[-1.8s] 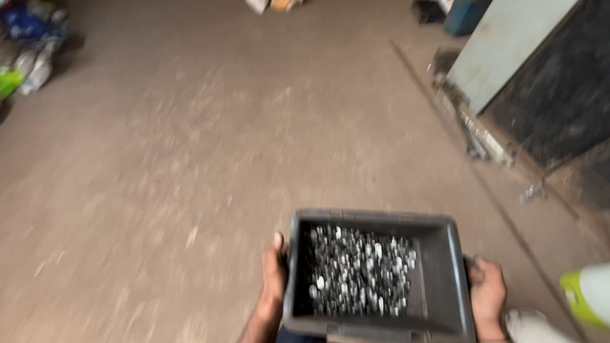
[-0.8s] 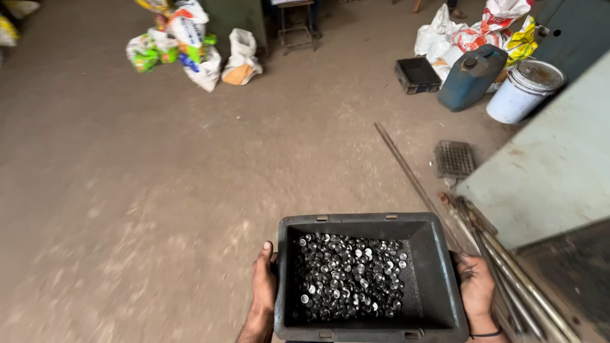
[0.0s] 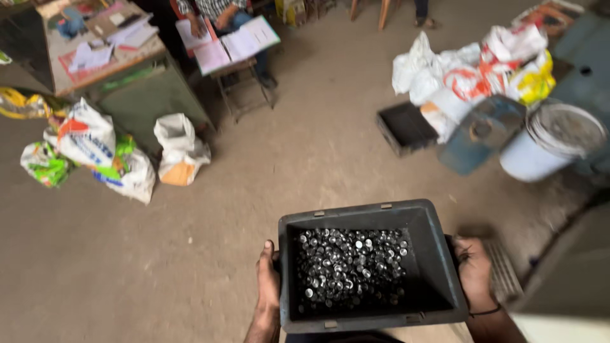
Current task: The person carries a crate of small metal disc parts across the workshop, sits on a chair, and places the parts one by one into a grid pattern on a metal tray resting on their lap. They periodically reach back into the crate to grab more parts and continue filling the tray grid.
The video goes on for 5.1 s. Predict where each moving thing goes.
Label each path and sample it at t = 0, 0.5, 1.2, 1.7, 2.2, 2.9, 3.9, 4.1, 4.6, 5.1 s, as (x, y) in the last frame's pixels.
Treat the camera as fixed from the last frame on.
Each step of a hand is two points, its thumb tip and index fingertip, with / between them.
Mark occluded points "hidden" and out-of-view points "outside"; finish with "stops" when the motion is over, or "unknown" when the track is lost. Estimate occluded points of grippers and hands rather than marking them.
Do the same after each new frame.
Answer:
small black plastic crate: (368, 267) (340, 117) (366, 8) outside outside outside outside outside outside outside
left hand: (267, 242)/(291, 258) (279, 83)/(288, 98) outside outside outside outside outside outside outside outside
right hand: (465, 242)/(462, 250) (403, 105)/(389, 106) (412, 2)/(403, 4) (452, 0)/(446, 2) outside outside outside outside outside outside

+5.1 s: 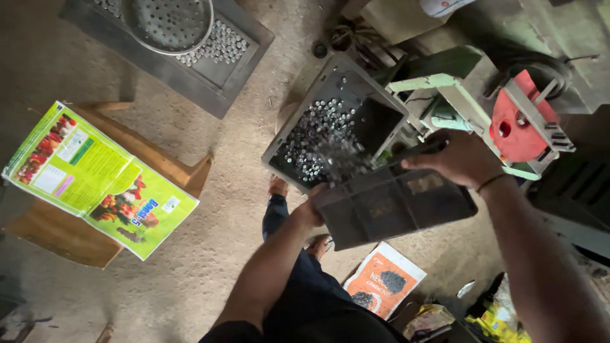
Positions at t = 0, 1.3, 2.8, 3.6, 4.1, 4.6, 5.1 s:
small black plastic crate: (393, 195) (413, 207) (383, 310) (371, 148) stops
left hand: (334, 180)/(346, 185) (354, 175)/(371, 181) (244, 265)/(234, 265) (191, 281)/(182, 284) (237, 258)/(227, 256) (239, 244)/(230, 244) (225, 274)/(219, 276)
right hand: (407, 168)/(430, 147) (455, 207)/(473, 175) (403, 341)/outside (376, 230)/(367, 227) (365, 318)/(366, 317) (384, 326)/(385, 323) (412, 290)/(416, 285)

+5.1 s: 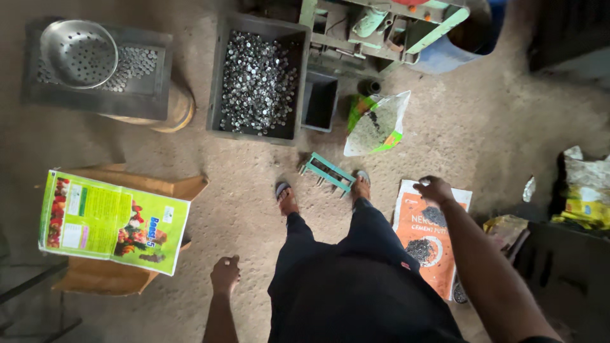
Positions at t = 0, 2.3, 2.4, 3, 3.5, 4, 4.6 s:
green and white sack: (376, 124) (479, 15) stops
left hand: (238, 255)/(237, 261) (330, 235)/(324, 244) (330, 231)/(323, 240) (323, 248)/(314, 257) (329, 293)/(329, 302) (227, 303)/(234, 306) (206, 249)/(208, 257)
right hand: (411, 185)/(416, 180) (503, 34)/(508, 24) (466, 86)/(465, 76) (438, 162)/(435, 156) (411, 101)/(402, 103) (377, 164)/(375, 163) (343, 113)/(341, 112)

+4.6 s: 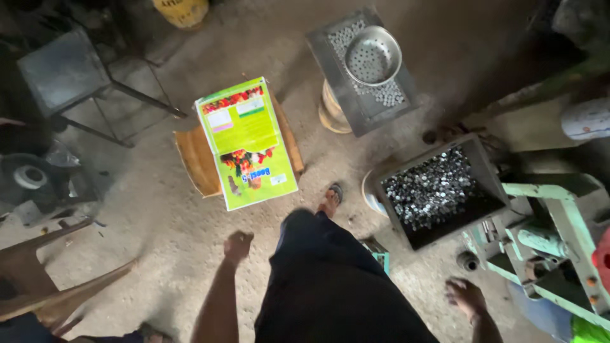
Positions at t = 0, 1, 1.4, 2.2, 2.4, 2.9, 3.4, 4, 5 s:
round steel sieve: (373, 56) (373, 56) (373, 56) (373, 56) (373, 56) (373, 56) (373, 56) (373, 56) (444, 142)
brown stool with green sheet on top: (244, 145) (244, 145) (244, 145) (255, 150) (256, 148) (267, 139) (283, 128) stops
left hand: (256, 229)/(248, 233) (249, 134)/(240, 136) (242, 78)/(238, 79) (242, 94)/(242, 97) (243, 95)/(242, 98) (242, 91)/(242, 93) (217, 64)/(220, 61) (309, 23)/(310, 17) (428, 123)/(428, 125)
right hand: (445, 276)/(443, 271) (432, 273)/(424, 273) (386, 248)/(379, 259) (278, 210)/(276, 212) (272, 211)/(270, 213) (276, 210)/(275, 213) (309, 234)/(309, 237) (432, 203)/(452, 222) (440, 247)/(432, 242)

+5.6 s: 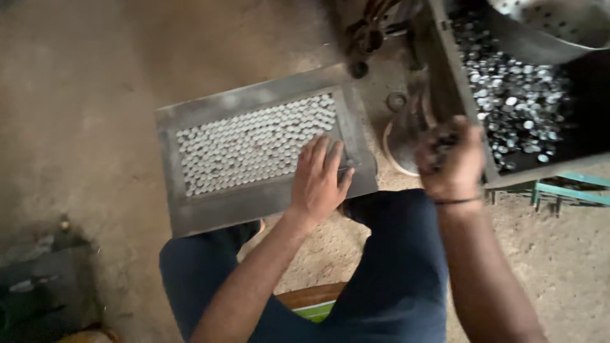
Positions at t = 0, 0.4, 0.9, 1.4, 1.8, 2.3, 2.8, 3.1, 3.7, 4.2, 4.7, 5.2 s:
handful of small metal discs: (442, 148) (345, 152) (343, 157) (340, 156) (338, 158) (335, 157) (338, 159) (337, 160) (336, 160) (334, 160) (337, 160) (327, 162)
left hand: (354, 168)/(340, 140) (338, 179)/(309, 137) (335, 176)/(319, 144) (319, 171)/(317, 165) (322, 168)/(317, 153) (322, 168)/(315, 163) (322, 158)/(315, 156) (325, 175)/(319, 168) (319, 171)/(317, 168) (324, 164)/(322, 159) stops
right hand: (463, 121)/(448, 134) (342, 128)/(349, 132) (359, 149)/(361, 140) (355, 155)/(359, 147) (348, 146)/(354, 137) (343, 143)/(348, 138) (350, 139)/(353, 133) (342, 143)/(347, 137) (337, 136)/(340, 130) (338, 133)/(338, 124) (341, 141)/(343, 132) (327, 154)/(327, 143)

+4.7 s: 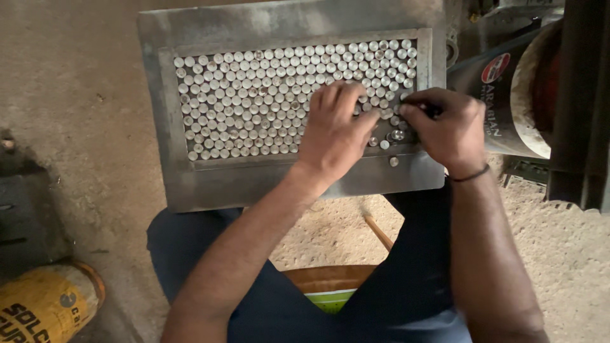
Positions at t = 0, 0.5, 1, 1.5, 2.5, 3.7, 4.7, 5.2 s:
handful of small metal discs: (393, 129) (384, 132) (387, 133) (391, 134) (397, 137) (410, 137) stops
left hand: (373, 129)/(374, 125) (372, 131)/(369, 122) (373, 132)/(369, 126) (376, 140)/(371, 136) (379, 135)/(374, 133) (389, 142)/(386, 138) (386, 160)/(383, 158) (400, 158)/(397, 150)
right hand: (406, 104)/(412, 92) (386, 120)/(390, 105) (395, 121)/(397, 109) (397, 130)/(404, 117) (406, 136)/(412, 125) (418, 144)/(427, 127) (425, 137)/(428, 123) (425, 142)/(426, 129)

